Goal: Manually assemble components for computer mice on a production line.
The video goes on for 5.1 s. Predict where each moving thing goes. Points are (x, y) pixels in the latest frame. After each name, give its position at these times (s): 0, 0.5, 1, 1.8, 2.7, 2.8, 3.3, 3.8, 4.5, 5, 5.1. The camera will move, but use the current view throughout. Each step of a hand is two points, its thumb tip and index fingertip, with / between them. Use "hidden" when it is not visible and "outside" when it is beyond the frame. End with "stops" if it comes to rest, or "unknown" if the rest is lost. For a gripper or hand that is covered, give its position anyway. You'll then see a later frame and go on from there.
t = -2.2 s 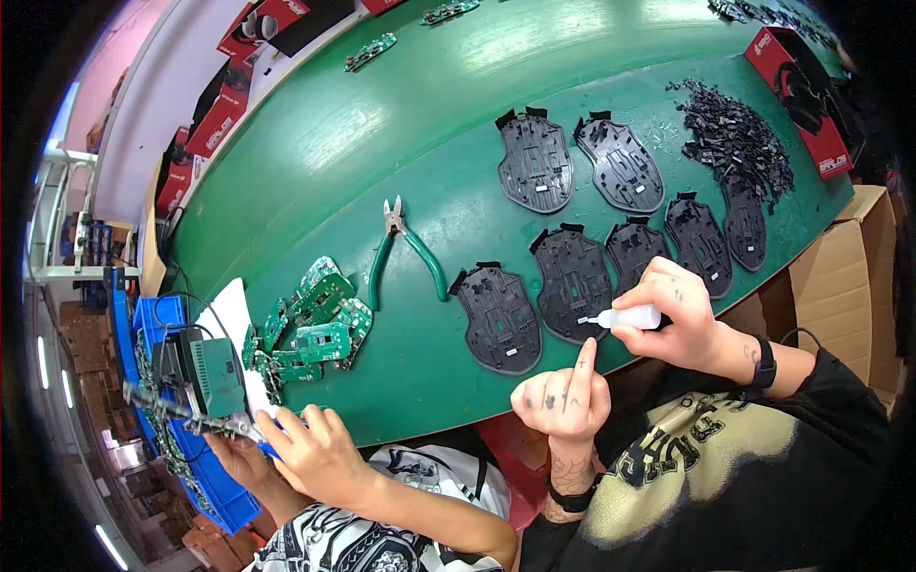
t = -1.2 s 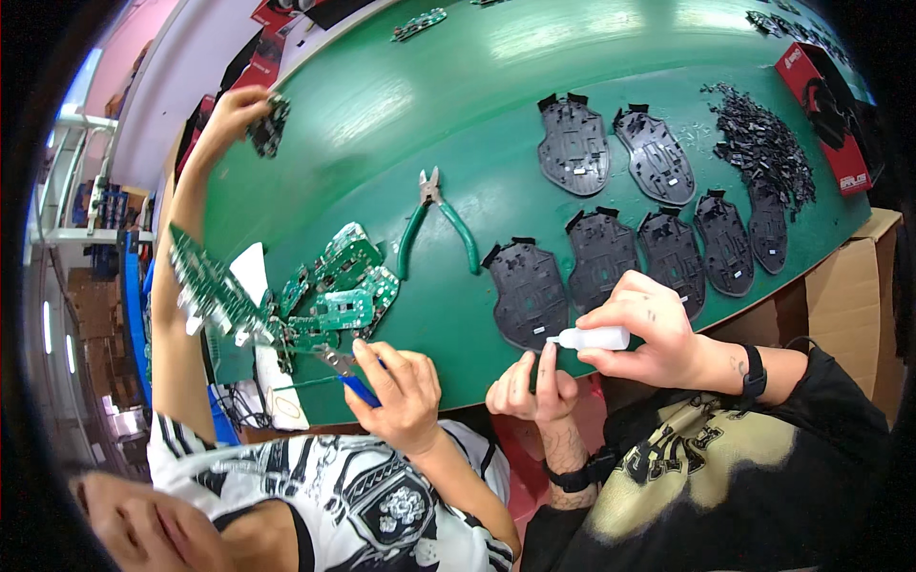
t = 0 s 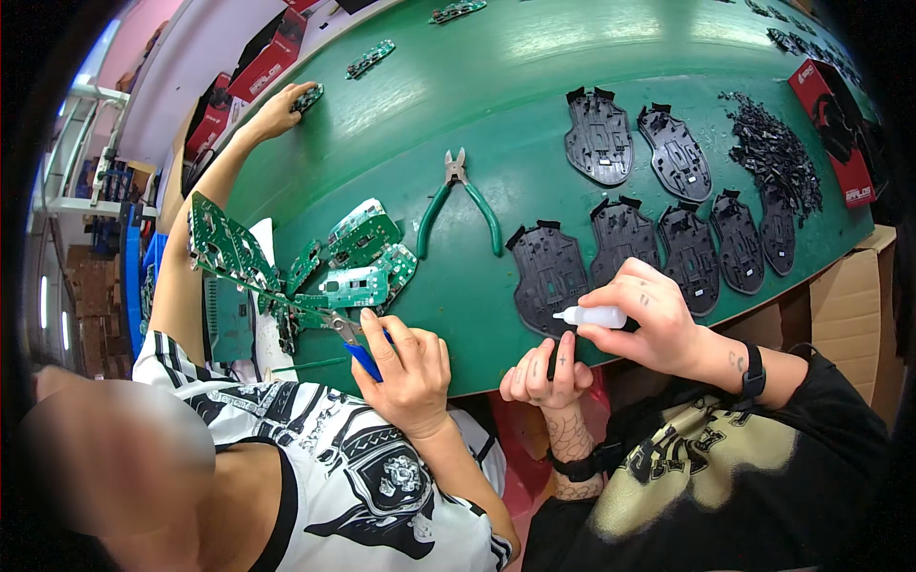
small white glue bottle: (594, 316) (606, 311) (655, 260) (505, 136) (507, 148) stops
black mouse base plate: (550, 279) (550, 279) (550, 279) (510, 299) (531, 282) (582, 243) (694, 171) (685, 175) (698, 173) (724, 174) (723, 176)
left hand: (370, 343)/(361, 313) (386, 338)/(376, 310) (446, 322)/(426, 297) (524, 272)/(501, 250) (555, 243)/(538, 218) (622, 181)/(619, 165) (724, 134)/(722, 131) (712, 143)/(706, 132) (719, 143)/(712, 130) (752, 160)/(732, 130) (750, 163)/(732, 137)
right hand: (587, 330)/(593, 304) (597, 324)/(604, 298) (689, 289)/(679, 240) (504, 166)/(491, 149) (773, 114)/(767, 111) (777, 125)/(768, 120) (776, 135)/(771, 130) (765, 135)/(765, 131) (785, 117)/(770, 117) (787, 163)/(779, 153) (783, 166)/(776, 158)

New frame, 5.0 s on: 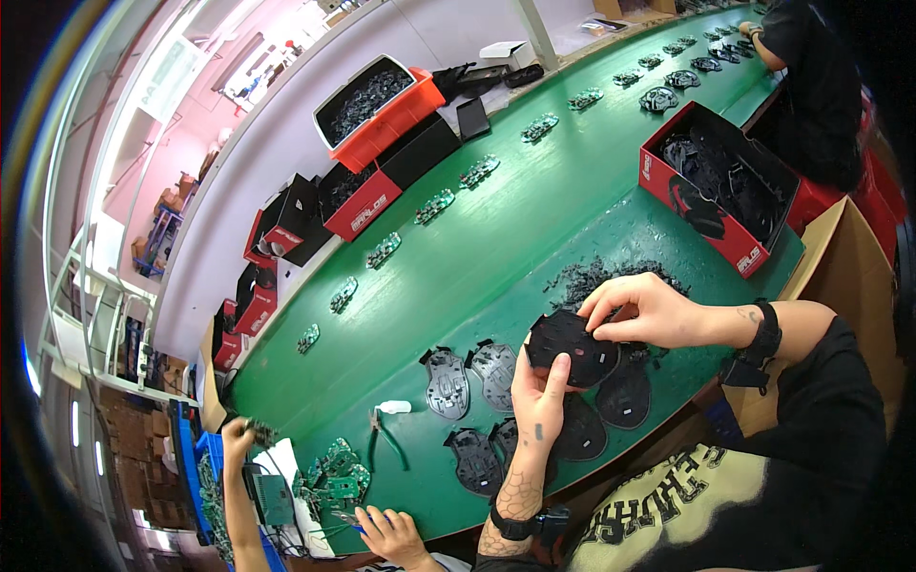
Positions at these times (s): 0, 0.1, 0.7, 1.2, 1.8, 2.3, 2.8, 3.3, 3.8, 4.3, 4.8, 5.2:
black mouse base plate: (572, 350) (574, 351) (567, 351) (517, 184) (613, 122) stops
black mouse base plate: (475, 460) (475, 460) (475, 460) (475, 460) (475, 460) (475, 460) (471, 475) (450, 477) (515, 410) (505, 410) (545, 190) (591, 144)
left hand: (562, 354)/(548, 328) (563, 356)/(550, 333) (558, 357)/(543, 330) (428, 427)/(390, 399) (400, 524)/(391, 519) (419, 501)/(405, 492) (459, 472)/(436, 461) (442, 483)/(429, 464) (507, 416)/(494, 399) (503, 421)/(484, 404) (456, 478)/(430, 461) (459, 487)/(447, 475)
right hand: (601, 335)/(593, 327) (600, 338)/(595, 331) (576, 336)/(559, 329) (537, 165)/(535, 157) (630, 109)/(641, 99) (516, 189)/(518, 190) (606, 302)/(602, 294) (595, 287)/(590, 284) (546, 382)/(540, 374) (521, 384)/(515, 373) (541, 181)/(550, 163) (594, 136)/(612, 107)

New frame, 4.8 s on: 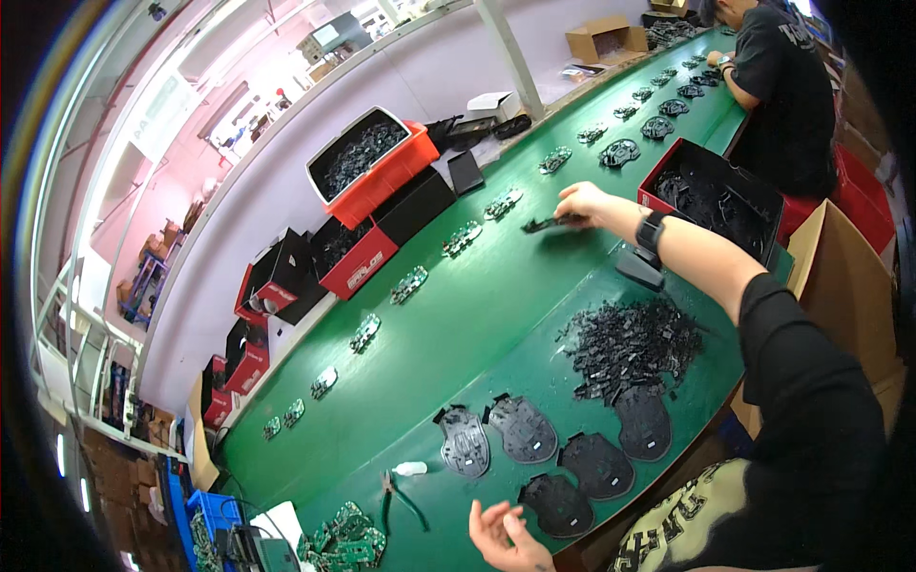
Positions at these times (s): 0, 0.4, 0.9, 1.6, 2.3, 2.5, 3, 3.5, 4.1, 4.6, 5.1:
black mouse base plate: (555, 223) (587, 181) (601, 183) stops
black mouse base plate: (557, 505) (557, 505) (557, 505) (546, 478) (564, 469) (537, 386) (550, 220) (562, 219) stops
black mouse base plate: (597, 465) (597, 465) (597, 465) (597, 465) (597, 465) (597, 465) (597, 465) (597, 465) (565, 487) (558, 477) (556, 452)
left hand: (509, 514)/(476, 502) (509, 525)/(493, 515) (530, 508)/(498, 495) (522, 474)/(496, 473) (546, 460)/(511, 448) (535, 477)/(484, 460) (544, 488)/(522, 472) (553, 482)/(530, 468) (542, 492)/(516, 482) (534, 495)/(513, 475) (548, 479)/(512, 456)
right hand: (550, 216)/(555, 199) (591, 172)/(605, 143) (609, 313)/(606, 305) (579, 391)/(578, 384) (569, 449)/(552, 438) (543, 360)/(527, 354) (546, 208)/(554, 178) (574, 330)/(564, 328) (618, 346)/(610, 341) (599, 343)/(597, 334) (587, 363)/(578, 357)

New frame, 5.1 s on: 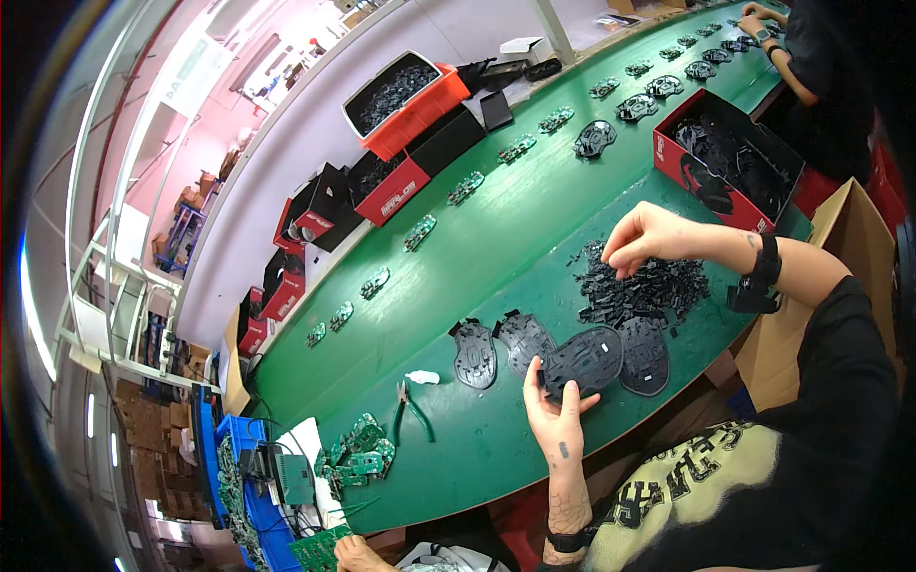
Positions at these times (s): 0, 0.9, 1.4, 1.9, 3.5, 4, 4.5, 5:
black mouse base plate: (582, 363) (589, 331) (537, 210) (552, 183) (555, 176) (567, 160) stops
black mouse base plate: (644, 357) (644, 357) (644, 357) (644, 357) (644, 357) (627, 349) (557, 345) (525, 383)
left hand: (573, 382)/(540, 358) (588, 358)/(547, 329) (611, 384)/(599, 355) (626, 396)/(625, 373) (612, 375)/(605, 357) (606, 349)/(585, 340) (550, 363)/(537, 358) (508, 394)/(489, 390)
right hand: (614, 267)/(606, 263) (592, 321)/(582, 314) (544, 206)/(529, 201) (554, 175)/(546, 170) (570, 189)/(555, 180) (571, 196)/(556, 193) (578, 281)/(573, 280) (593, 345)/(587, 342)

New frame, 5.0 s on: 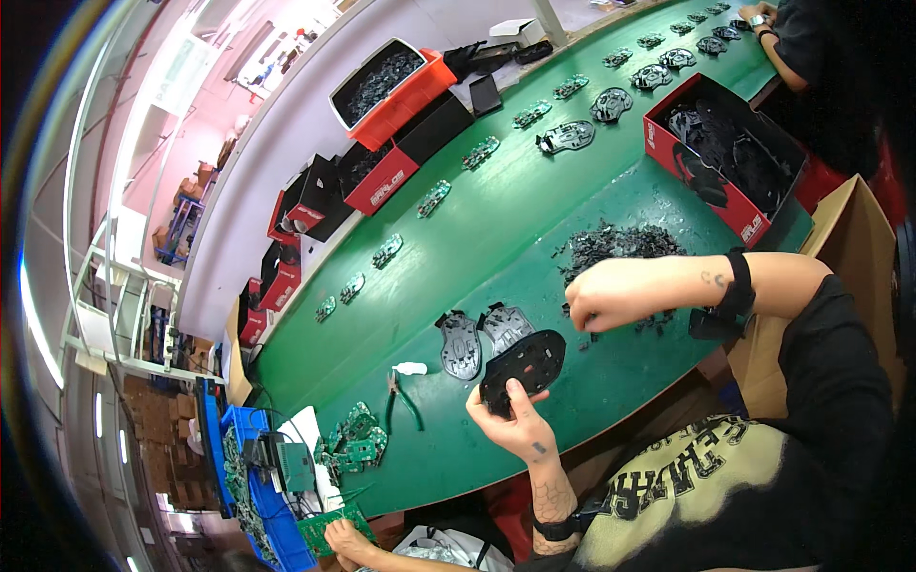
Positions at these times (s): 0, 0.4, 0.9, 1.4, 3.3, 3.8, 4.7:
black mouse base plate: (524, 370) (525, 380) (537, 370) (526, 196) (506, 187) stops
black mouse base plate: (505, 327) (505, 327) (505, 327) (505, 327) (496, 389) (483, 234) (460, 244)
left hand: (507, 381)/(488, 377) (512, 382)/(492, 373) (538, 368)/(510, 358) (521, 382)/(507, 363) (515, 379)/(487, 363) (478, 401)/(459, 384) (469, 393)/(456, 382)
right hand: (595, 329)/(590, 326) (574, 332)/(567, 326) (555, 348)/(550, 338) (524, 186)/(522, 171) (523, 362)/(519, 348) (486, 215)/(487, 204) (564, 326)/(569, 317)

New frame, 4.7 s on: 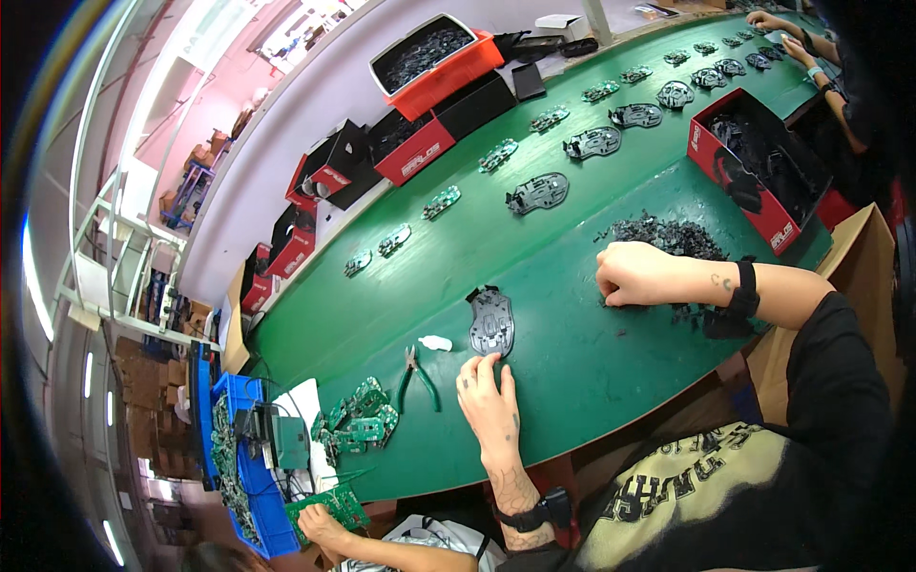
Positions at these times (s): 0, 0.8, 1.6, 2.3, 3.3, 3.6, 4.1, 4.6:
black mouse base plate: (491, 322) (483, 321) (488, 315) (533, 332) (549, 401) (581, 379) (575, 338) (598, 306)
left hand: (508, 370)/(495, 357) (492, 358)/(487, 356) (467, 335)/(466, 338) (554, 346)/(502, 324) (482, 444)/(571, 341) (576, 432)/(572, 321) (605, 353)/(542, 317) (518, 444)/(506, 425)
right hand: (615, 304)/(619, 296) (635, 321)/(637, 311) (633, 331)/(634, 319) (630, 334)/(632, 321) (621, 332)/(622, 318) (625, 316)/(620, 324) (588, 322)/(613, 346) (608, 300)/(617, 305)

